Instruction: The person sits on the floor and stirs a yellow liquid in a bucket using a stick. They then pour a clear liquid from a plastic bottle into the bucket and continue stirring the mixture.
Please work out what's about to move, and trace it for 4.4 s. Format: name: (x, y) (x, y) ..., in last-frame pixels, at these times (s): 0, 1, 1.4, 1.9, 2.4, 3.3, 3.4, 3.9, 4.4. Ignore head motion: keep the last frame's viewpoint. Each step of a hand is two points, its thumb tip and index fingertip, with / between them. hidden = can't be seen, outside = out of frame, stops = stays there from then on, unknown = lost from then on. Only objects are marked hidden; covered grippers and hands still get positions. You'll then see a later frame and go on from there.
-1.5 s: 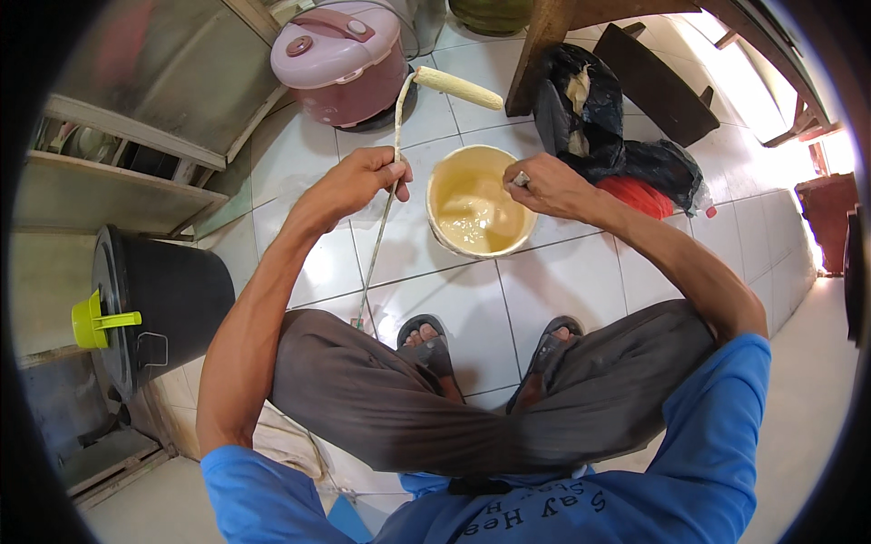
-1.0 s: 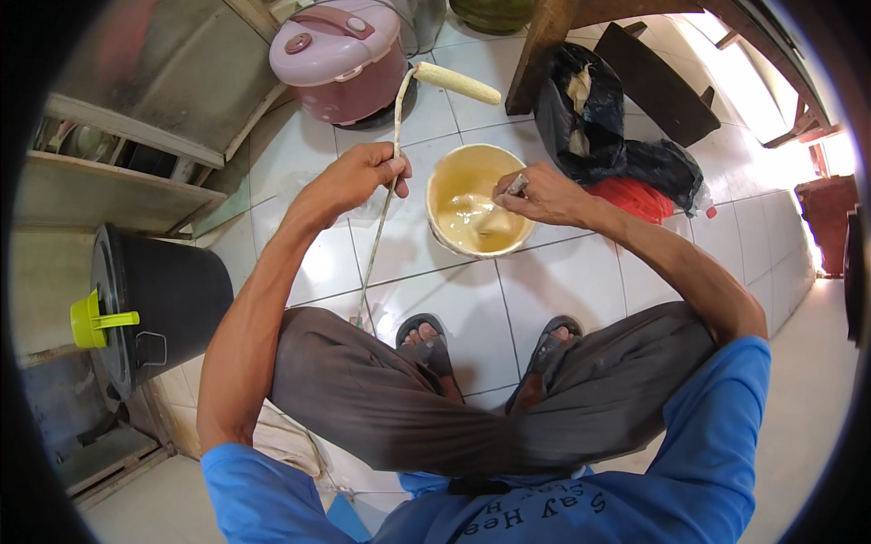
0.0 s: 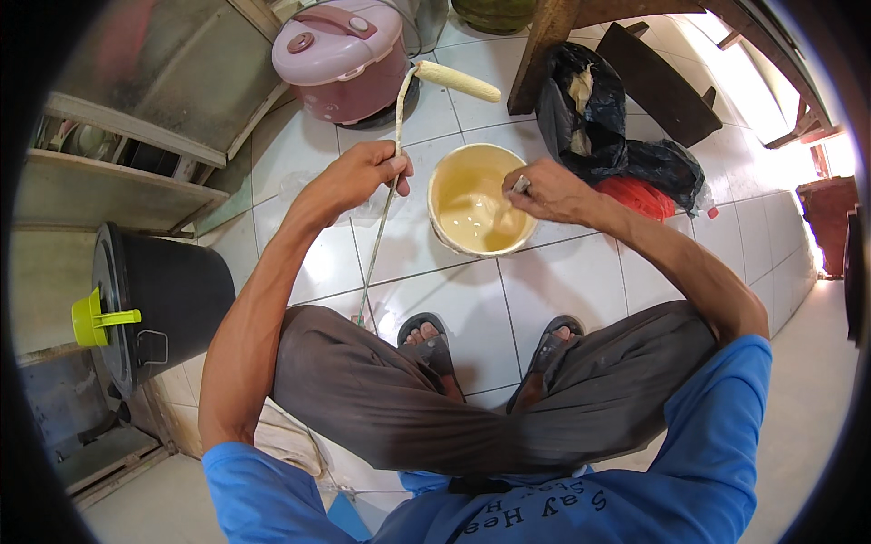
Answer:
long-handled paint roller: (456, 80) (458, 82) (456, 81) (467, 97) (457, 117) (463, 170) (458, 176) (447, 183) (457, 188)
paint-coated stirring stick: (508, 203) (498, 183) (490, 189) (499, 190) (521, 197) (529, 197) stops
left hand: (406, 160)/(407, 178) (407, 163)/(407, 180) (406, 162)/(406, 179) (413, 171)/(412, 188) (418, 183)/(420, 196) (411, 215)/(415, 218) (409, 223)/(410, 226) (427, 230)/(426, 220) (439, 217)/(427, 208)
right hand: (509, 198)/(508, 191) (503, 190)/(498, 183) (502, 191)/(495, 186) (508, 193)/(503, 186) (529, 193)/(526, 188) (532, 194)/(530, 185) (531, 195)/(528, 186) (535, 195)/(534, 192) (534, 190)/(531, 184)

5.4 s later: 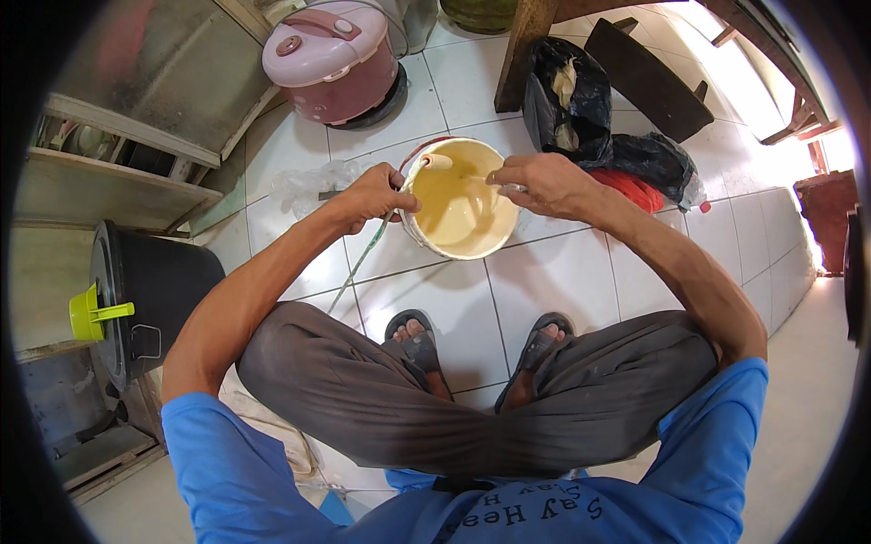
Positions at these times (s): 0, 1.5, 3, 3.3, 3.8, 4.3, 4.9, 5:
long-handled paint roller: (437, 162) (438, 172) (431, 172) (440, 173) (449, 175) stops
paint-coated stirring stick: (483, 178) (470, 196) (466, 230) (472, 194) (485, 200) (495, 211) (491, 199) (497, 204)
left hand: (420, 208)/(405, 190) (423, 218)/(402, 197) (422, 222)/(398, 201) (428, 223)/(406, 201) (440, 225)/(413, 202) (441, 224)/(415, 201) unknown
right hand: (508, 196)/(498, 182) (495, 225)/(478, 210) (499, 245)/(484, 235) (499, 221)/(484, 208) (508, 227)/(497, 211) (513, 223)/(504, 212) (509, 210)/(498, 199) (511, 213)/(502, 202)

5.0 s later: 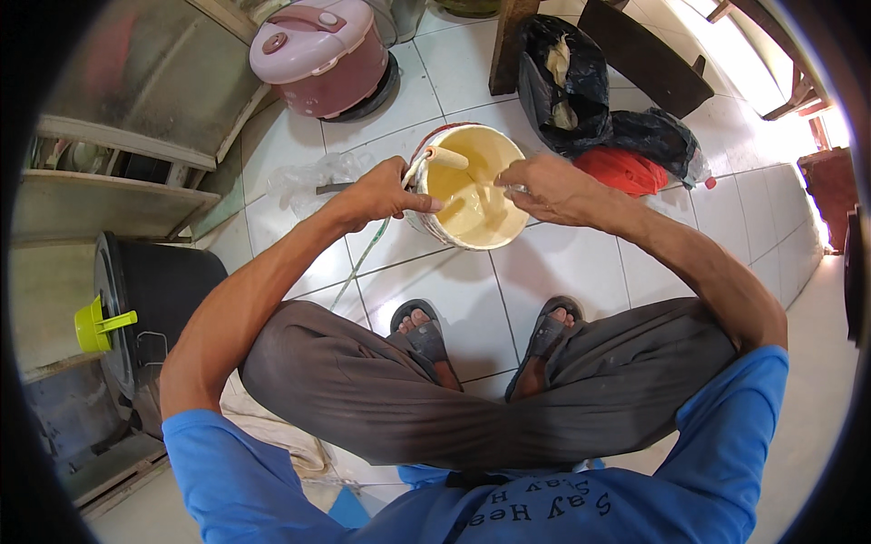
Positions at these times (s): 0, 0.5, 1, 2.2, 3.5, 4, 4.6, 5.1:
paint-coated stirring stick: (495, 186) (494, 202) (494, 181) (496, 200) (498, 195) (485, 210) (471, 192) (461, 190)
left hand: (442, 211)/(415, 190) (441, 209)/(414, 189) (444, 209)/(415, 189) (440, 211)/(413, 190) (439, 210)/(413, 188) (433, 211)/(408, 189) (425, 214)/(403, 186) (426, 216)/(401, 188)
right hand: (510, 194)/(500, 184) (508, 201)/(499, 195) (509, 192)/(499, 181) (506, 202)/(498, 194) (515, 214)/(507, 200) (499, 220)/(489, 206) (491, 224)/(476, 205) (486, 228)/(470, 209)

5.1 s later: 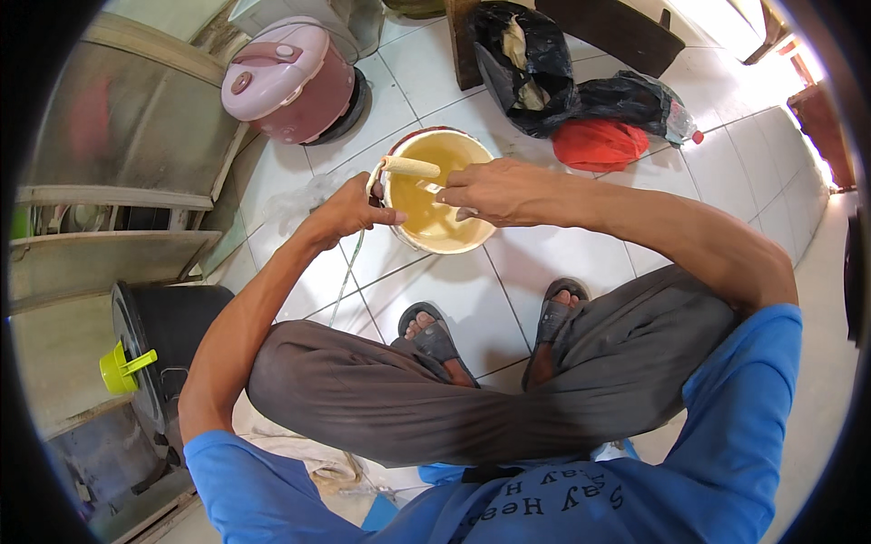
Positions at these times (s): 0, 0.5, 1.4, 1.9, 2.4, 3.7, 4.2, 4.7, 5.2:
paint-coated stirring stick: (435, 190) (432, 190) (446, 182) (456, 179) (461, 207) (455, 184) (469, 197) (455, 184) (451, 184)
right hand: (466, 223)/(449, 207) (464, 217)/(445, 202) (472, 212)/(461, 196) (476, 211)/(470, 193) (470, 215)/(467, 197) (462, 195)/(464, 186) (471, 203)/(473, 190) (464, 197)/(461, 186) (480, 207)/(468, 199)

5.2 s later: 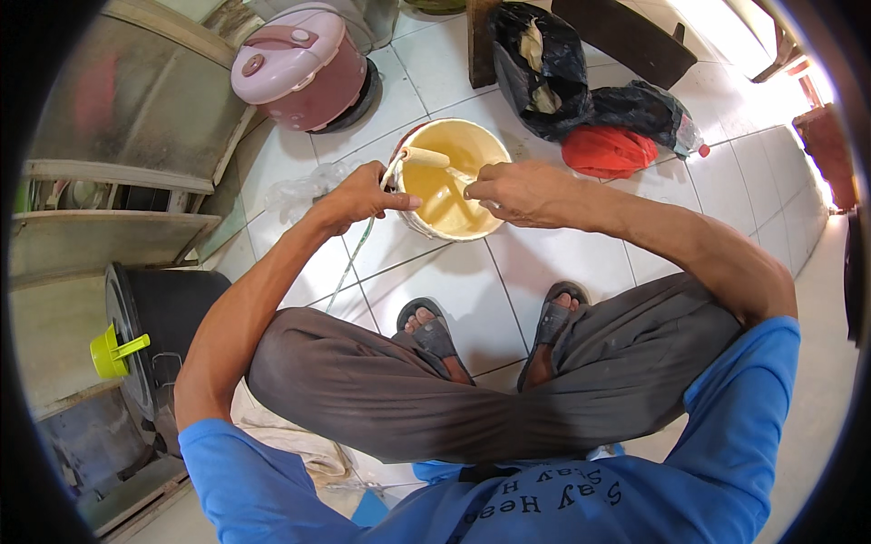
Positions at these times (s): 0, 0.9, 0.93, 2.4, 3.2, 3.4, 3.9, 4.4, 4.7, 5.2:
paint-coated stirring stick: (463, 180) (459, 192) (468, 201) (452, 186) (441, 208) (455, 234) (445, 223) (469, 193) (464, 226) (464, 212)
right hand: (491, 205)/(479, 195) (496, 217)/(475, 209) (499, 223)/(479, 214) (473, 220)/(464, 205) (472, 236)/(464, 227) (489, 251)/(476, 247) (481, 239)/(466, 237) (488, 210)/(482, 205) (488, 235)/(480, 227) (494, 227)/(483, 221)

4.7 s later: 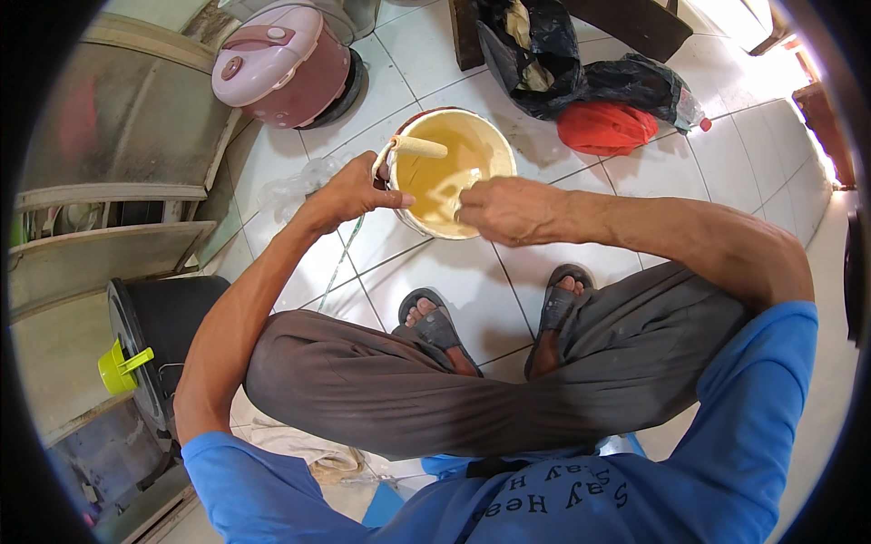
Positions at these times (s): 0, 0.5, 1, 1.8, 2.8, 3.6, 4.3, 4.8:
paint-coated stirring stick: (460, 214) (459, 199) (463, 190) (485, 212) (484, 193) (495, 183) (473, 160) (495, 177)
left hand: (412, 206)/(389, 179) (417, 204)/(390, 180) (417, 203)/(389, 183) (422, 202)/(396, 182) (429, 200)/(400, 178) stops
right hand: (486, 222)/(477, 214) (492, 214)/(479, 207) (488, 212)/(474, 204) (499, 210)/(489, 210) (501, 189)/(495, 189) (509, 192)/(500, 179) (500, 183)/(490, 166) (504, 184)/(499, 171)

